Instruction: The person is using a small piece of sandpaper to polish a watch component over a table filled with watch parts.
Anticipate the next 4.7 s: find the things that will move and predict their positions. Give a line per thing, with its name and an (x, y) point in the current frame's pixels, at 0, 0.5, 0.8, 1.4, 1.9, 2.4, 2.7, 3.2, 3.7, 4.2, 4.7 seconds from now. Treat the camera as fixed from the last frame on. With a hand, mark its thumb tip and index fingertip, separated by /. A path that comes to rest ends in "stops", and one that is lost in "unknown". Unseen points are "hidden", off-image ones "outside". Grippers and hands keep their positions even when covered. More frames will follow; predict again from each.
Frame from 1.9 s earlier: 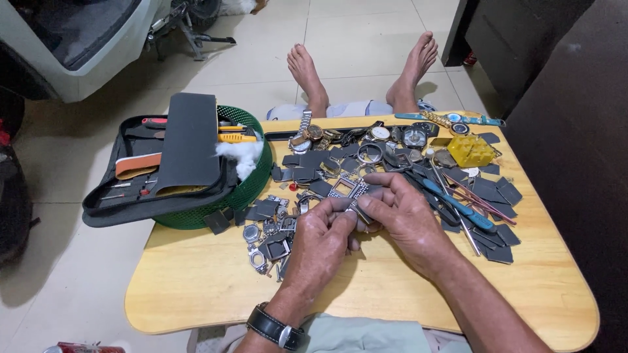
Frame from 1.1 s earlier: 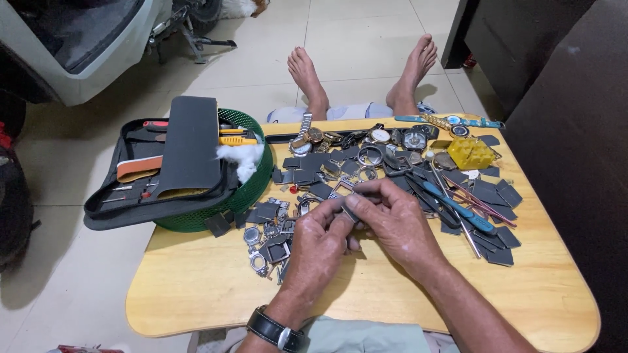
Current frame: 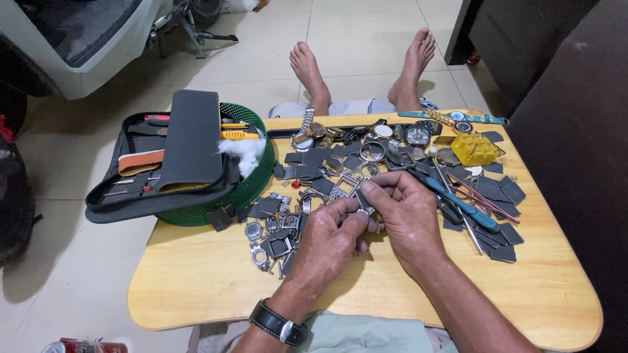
silver metal-band watch: (363, 212) (359, 213) (356, 209) (356, 212) (356, 213) (359, 212) (362, 211) (356, 205) (353, 205) (357, 203) (356, 201)
left hand: (363, 219)/(373, 210) (375, 221)/(373, 209) (365, 217)/(367, 205) (367, 219)/(371, 209) (365, 220)/(370, 211) (369, 220)/(371, 206) (371, 222)/(374, 206) (359, 215)/(362, 203) (352, 211)/(357, 192) (355, 214)/(361, 194) (353, 212)/(361, 195)
right hand: (363, 184)/(369, 181) (365, 186)/(371, 182) (364, 190)/(367, 181) (364, 189)/(370, 179) (360, 190)/(368, 182) (370, 187)/(375, 181) (369, 186)/(370, 183) (365, 188)/(373, 179) (368, 192)/(367, 178) stops

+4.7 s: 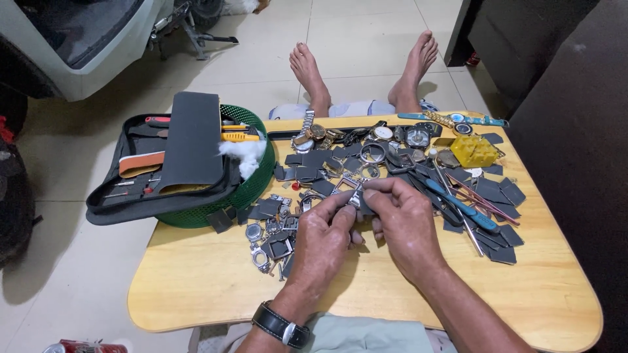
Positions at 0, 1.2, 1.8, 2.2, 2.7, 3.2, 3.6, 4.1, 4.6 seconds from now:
right hand: (368, 197)/(363, 189) (365, 200)/(368, 187) (370, 193)/(375, 183) (363, 202)/(369, 188) stops

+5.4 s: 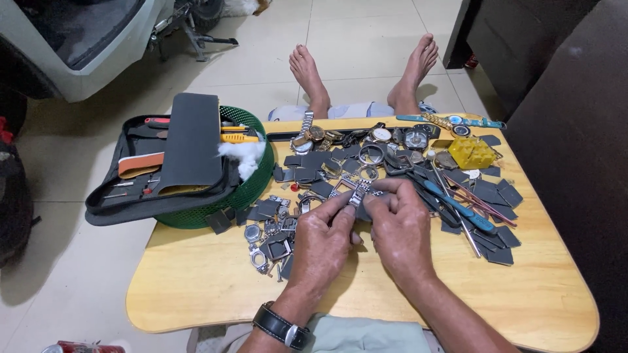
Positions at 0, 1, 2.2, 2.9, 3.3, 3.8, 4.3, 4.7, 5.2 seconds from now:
silver metal-band watch: (357, 198) (356, 205) (355, 198) (355, 200) (354, 200) (349, 207) (356, 205) (354, 202) (362, 209)
small dark sandpaper piece: (364, 210) (361, 206) (371, 198) (362, 208) (359, 200) (353, 205) (362, 201) (359, 207) (365, 199)
left hand: (352, 214)/(356, 194) (355, 220)/(365, 215) (352, 210)/(358, 212) (347, 212)/(353, 199) (352, 213)/(360, 202) (345, 210)/(357, 195) (352, 217)/(361, 205) (350, 215)/(358, 198) (356, 218)/(363, 195)
right hand: (370, 202)/(373, 185) (365, 195)/(372, 182) (375, 195)/(373, 178) (367, 200)/(370, 187) (365, 197)/(368, 185) (354, 198)/(362, 188) (362, 199)/(357, 190) (359, 206)/(354, 192) (366, 192)/(369, 187)

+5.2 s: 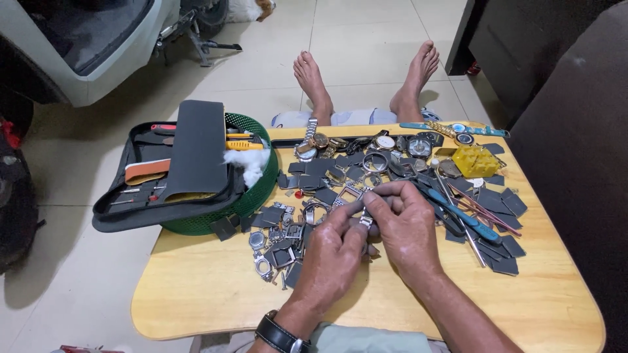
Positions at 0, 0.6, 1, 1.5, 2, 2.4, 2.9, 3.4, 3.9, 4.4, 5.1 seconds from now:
silver metal-band watch: (365, 219) (362, 219) (364, 218) (361, 222) (354, 227) (354, 226) (364, 227) (353, 225) stops
small dark sandpaper piece: (368, 208) (367, 215) (370, 214) (366, 217) (355, 220) (353, 220) (364, 213) stops
left hand: (360, 228)/(366, 204) (358, 226)/(365, 204) (359, 227)/(367, 215) (358, 229)/(367, 223) (352, 223)/(356, 214) (348, 225)/(349, 199) (361, 228)/(368, 230) (359, 233)/(345, 192) stops
right hand: (369, 201)/(372, 196) (366, 204)/(368, 196) (370, 204)/(373, 190) (365, 205)/(367, 196) (355, 213)/(354, 190) (355, 214)/(355, 186) (363, 208)/(367, 184) (357, 211)/(361, 187) (363, 201)/(368, 189) stops

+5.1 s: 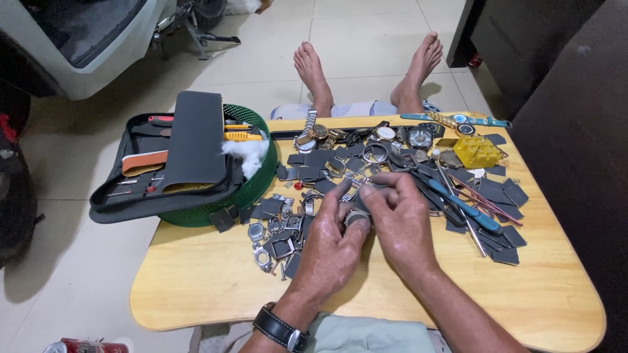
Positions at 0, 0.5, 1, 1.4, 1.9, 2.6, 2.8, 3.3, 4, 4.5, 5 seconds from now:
small dark sandpaper piece: (362, 201) (367, 195) (365, 201) (366, 200) (366, 199) (359, 201) (360, 204) (364, 199) (368, 195) (361, 202) (376, 196)
left hand: (360, 224)/(347, 182) (363, 226)/(350, 182) (361, 224)/(348, 182) (361, 222)/(349, 181) (362, 223)/(348, 181) (360, 217)/(346, 184) (359, 216)/(345, 182) (365, 225)/(348, 182) (365, 226)/(347, 182) (362, 225)/(345, 179) (377, 232)/(375, 224)
right hand: (366, 194)/(373, 179) (374, 184)/(379, 176) (373, 192)/(379, 176) (374, 192)/(380, 174) (373, 189)/(373, 178) (364, 194)/(358, 180) (358, 198)/(364, 190) (365, 194)/(370, 184) (369, 189)/(369, 179) (362, 200)/(368, 172) (375, 190)/(381, 171)

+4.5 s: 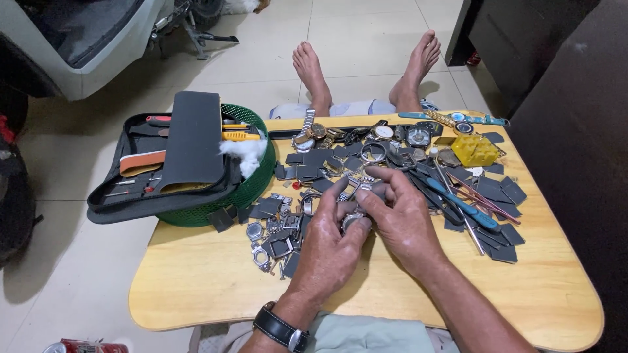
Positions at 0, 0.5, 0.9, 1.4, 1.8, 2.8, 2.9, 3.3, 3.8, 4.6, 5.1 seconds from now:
small dark sandpaper piece: (360, 201) (375, 194) (367, 199) (373, 191) (371, 191) (370, 192) (372, 190) (367, 194) (364, 198) (366, 199) (370, 192)
left hand: (361, 223)/(344, 178) (376, 231)/(374, 223) (367, 221)/(370, 212) (371, 226)/(379, 214) (369, 223)/(376, 212) (369, 224)/(376, 208) (372, 228)/(375, 210) (368, 223)/(373, 207) (367, 225)/(373, 209) (368, 224)/(373, 209) (372, 229)/(379, 219)
right hand: (361, 199)/(366, 170) (374, 188)/(380, 170) (368, 195)/(372, 172) (372, 185)/(374, 173) (372, 185)/(373, 181) (369, 185)/(369, 170) (371, 181)/(372, 177) (367, 186)/(363, 184) (366, 194)/(371, 174) (368, 190)/(375, 171) (373, 183)/(379, 175)

